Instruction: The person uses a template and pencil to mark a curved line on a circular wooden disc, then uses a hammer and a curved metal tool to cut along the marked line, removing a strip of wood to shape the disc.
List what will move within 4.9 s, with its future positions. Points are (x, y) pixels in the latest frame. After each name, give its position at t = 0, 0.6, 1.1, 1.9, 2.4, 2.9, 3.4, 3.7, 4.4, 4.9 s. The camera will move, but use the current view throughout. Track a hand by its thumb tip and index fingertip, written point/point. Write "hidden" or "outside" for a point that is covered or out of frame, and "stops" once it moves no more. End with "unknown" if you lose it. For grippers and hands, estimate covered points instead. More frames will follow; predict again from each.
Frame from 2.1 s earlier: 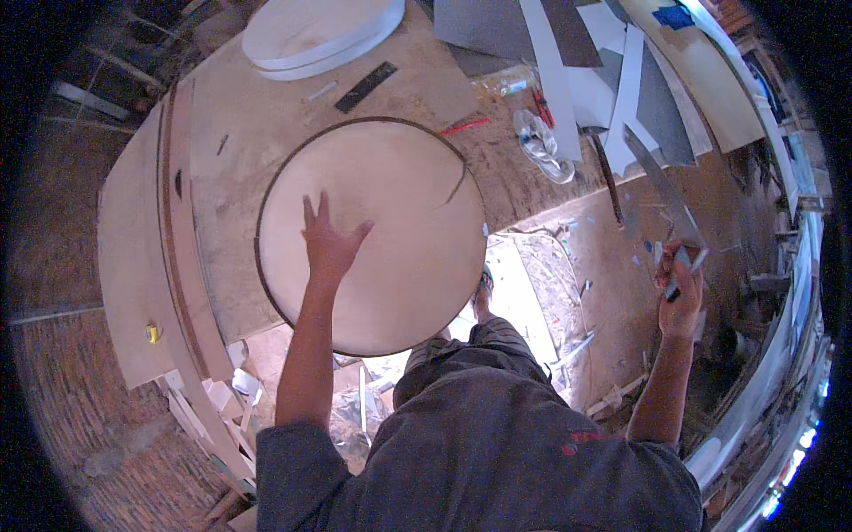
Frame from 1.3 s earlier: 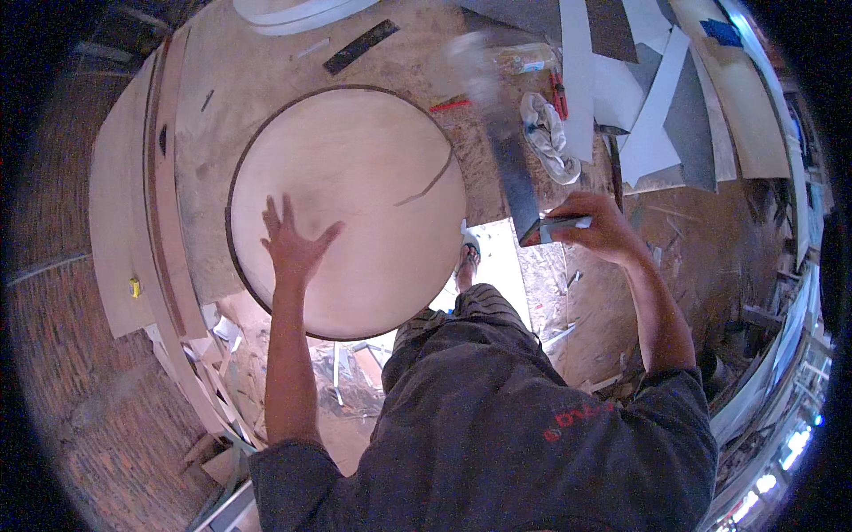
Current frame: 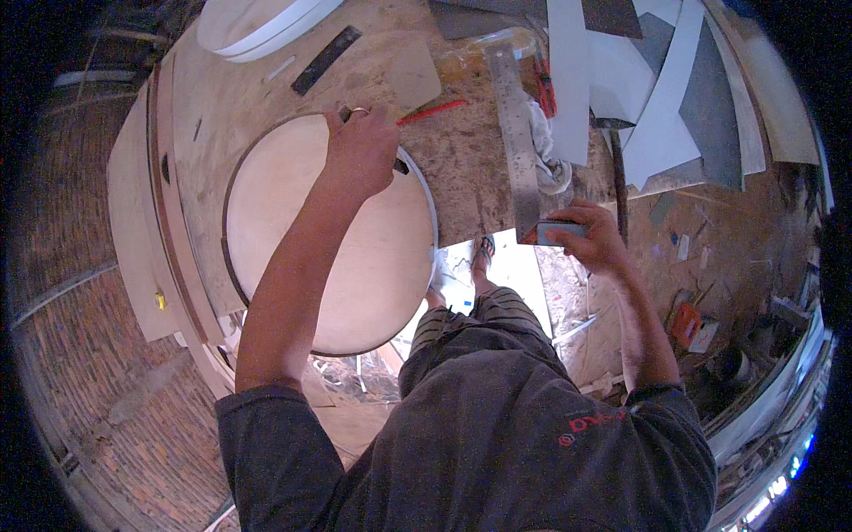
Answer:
metal try square: (519, 160) (535, 161) (437, 160) (412, 186) (410, 191) (413, 194) (414, 195) (394, 216) (407, 223) (450, 247)
strip of edge banding offcut: (397, 162) (346, 132) (295, 205) (296, 198) (296, 200) (297, 199) (298, 197) (295, 200) (296, 201) (299, 207)
left hand: (380, 151)/(379, 146) (342, 141)/(349, 134) (324, 217)/(284, 185) (342, 247)/(290, 187) (341, 247)/(289, 189) (340, 245)/(290, 185) (341, 243)/(291, 184) (339, 244)/(288, 184) (339, 240)/(288, 181) (342, 234)/(285, 178)
right hand: (549, 236)/(550, 220) (556, 241)/(558, 224) (510, 217)/(501, 202) (481, 227)/(482, 222) (477, 228)/(480, 223) (482, 237)/(483, 232) (481, 240)/(483, 234) (470, 249)/(472, 242) (470, 274)/(471, 269) (488, 314)/(494, 306)

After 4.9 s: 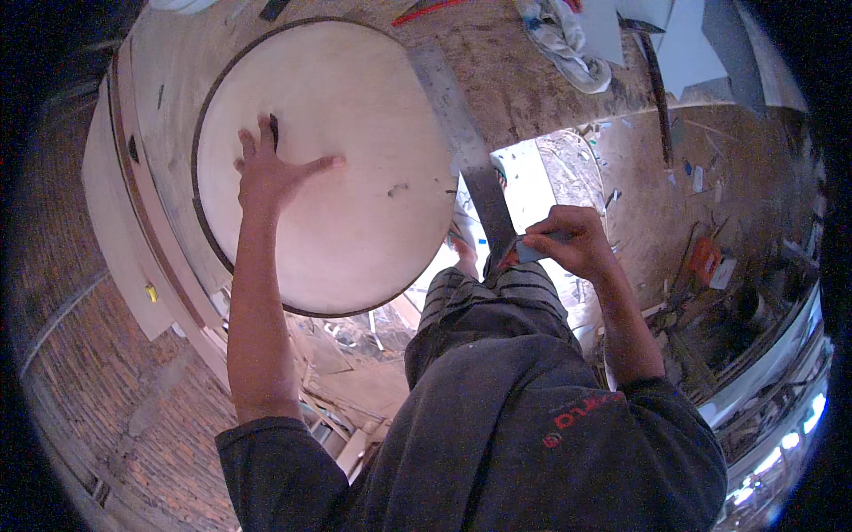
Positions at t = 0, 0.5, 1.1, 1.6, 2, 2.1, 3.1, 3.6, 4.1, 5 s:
metal try square: (474, 162) (571, 138) (514, 44) (514, 44) (512, 43) (514, 43) (462, 178) (438, 174) (440, 171) (428, 150)
right hand: (528, 242)/(533, 232) (533, 214)/(540, 196) (438, 173)/(461, 158) (486, 133)/(484, 137) (530, 138)/(528, 99) (529, 134)/(527, 98) (516, 121)/(509, 126) (493, 115)/(484, 118) (490, 116)/(487, 129) (476, 89)/(466, 94)

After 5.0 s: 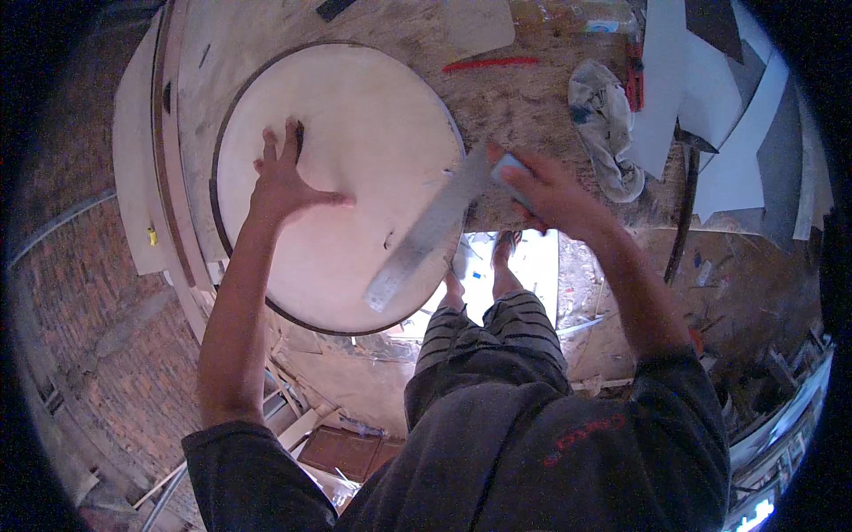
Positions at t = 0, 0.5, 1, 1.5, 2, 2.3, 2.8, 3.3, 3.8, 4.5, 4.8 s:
metal try square: (437, 222) (444, 220) (427, 203) (433, 253) (654, 312) (505, 250) (483, 209) (472, 210) (471, 217) (459, 225) (456, 227)
strip of edge banding offcut: (300, 134) (296, 138) (295, 136) (298, 131) (309, 116) (306, 118) (300, 121) (294, 122) (288, 123) (294, 123) (295, 122)
left hand: (342, 209)/(287, 122) (340, 211)/(284, 122) (338, 210)/(284, 120) (337, 201)/(288, 117) (353, 178)/(296, 100) (356, 176)/(295, 100) (345, 179)/(290, 101) (336, 179)/(283, 103) (326, 173)/(280, 101) (336, 176)/(283, 101) unknown
right hand: (503, 169)/(494, 163) (494, 157)/(488, 154) (491, 145)/(484, 140) (579, 159)/(541, 173) (586, 340)/(608, 296) (488, 307)/(495, 284) (480, 290)/(488, 264) (472, 291)/(479, 268) (466, 291)/(472, 271) (458, 303)/(469, 288) (459, 303)/(469, 284)

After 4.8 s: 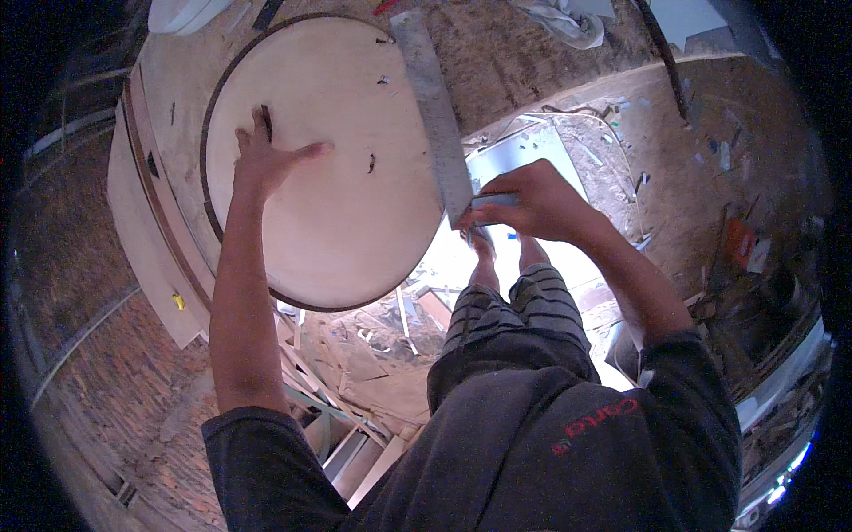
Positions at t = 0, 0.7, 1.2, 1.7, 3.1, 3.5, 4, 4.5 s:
metal try square: (438, 122) (454, 145) (435, 167) (448, 183) (432, 226) (429, 246) (411, 244) (403, 245)
strip of edge banding offcut: (265, 122) (266, 117) (267, 116) (268, 110) (266, 110) (272, 97) stops
right hand: (483, 218)/(488, 200) (483, 245)/(491, 225) (464, 269)/(471, 249) (455, 280)/(467, 261) (417, 310)/(429, 294) (404, 319)/(415, 306) (388, 321)/(400, 305) (371, 315)/(386, 302)

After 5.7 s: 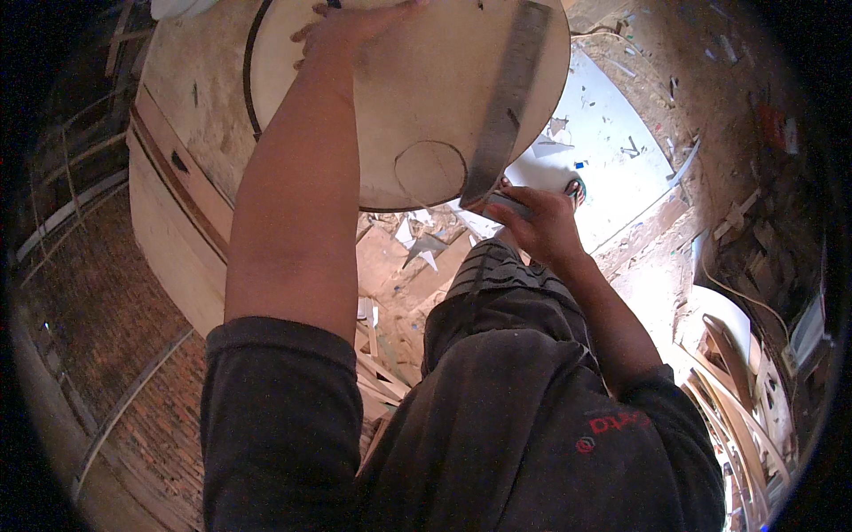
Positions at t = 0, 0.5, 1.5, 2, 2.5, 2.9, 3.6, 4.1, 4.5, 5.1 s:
round wooden disc with dark edge banding: (406, 56) (406, 56) (406, 56) (398, 57) (400, 63) (398, 57) (401, 53) (391, 63) (390, 60) (377, 52)
metal try square: (505, 113) (508, 128) (678, 127) outside outside outside outside outside outside outside
strip of edge banding offcut: (333, 4) (335, 5) (339, 7) (256, 177) hidden hidden hidden hidden hidden hidden
left hand: (417, 3)/(314, 11) (420, 3)/(319, 7) (416, 21)/(319, 16) (284, 142)/(259, 162) (321, 151)/(314, 153) (325, 145)/(312, 148) (357, 169)/(340, 172) (404, 189)/(385, 200) (411, 181)/(387, 201) (405, 172)/(399, 174)
right hand: (496, 211)/(505, 195) (479, 227)/(489, 216) (615, 158)/(639, 151) (561, 40)/(576, 17) (540, 27)/(551, 3) (531, 21)/outside outside outside outside outside

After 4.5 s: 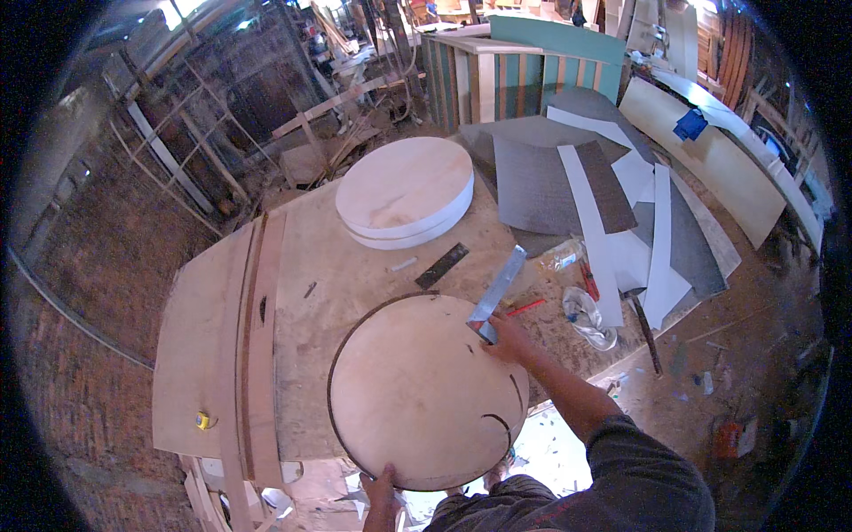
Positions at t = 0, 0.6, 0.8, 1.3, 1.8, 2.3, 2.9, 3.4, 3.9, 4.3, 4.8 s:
metal try square: (495, 291) (519, 327) (539, 387) (580, 474) (594, 488) (600, 505) (559, 456) (515, 427) (513, 435) stops
strip of edge banding offcut: hidden hidden hidden (361, 468) (360, 480) (359, 494) hidden hidden hidden hidden hidden
left hand: (393, 466)/(369, 465) (393, 459)/(387, 455) (402, 456)/(396, 454) (352, 470)/(367, 476) (354, 505)/(338, 501) (368, 494)/(358, 498) (437, 360)/(410, 331) (436, 364)/(407, 337) stops
right hand: (484, 345)/(486, 318) (498, 401)/(497, 371) (506, 450)/(514, 428) (525, 501)/(537, 497) (543, 527)/(559, 520) (577, 522)/(577, 520) (526, 512)/(531, 504) (511, 475)/(513, 469) (514, 479)/(516, 475) (502, 480)/(504, 477) (506, 482)/(507, 480)

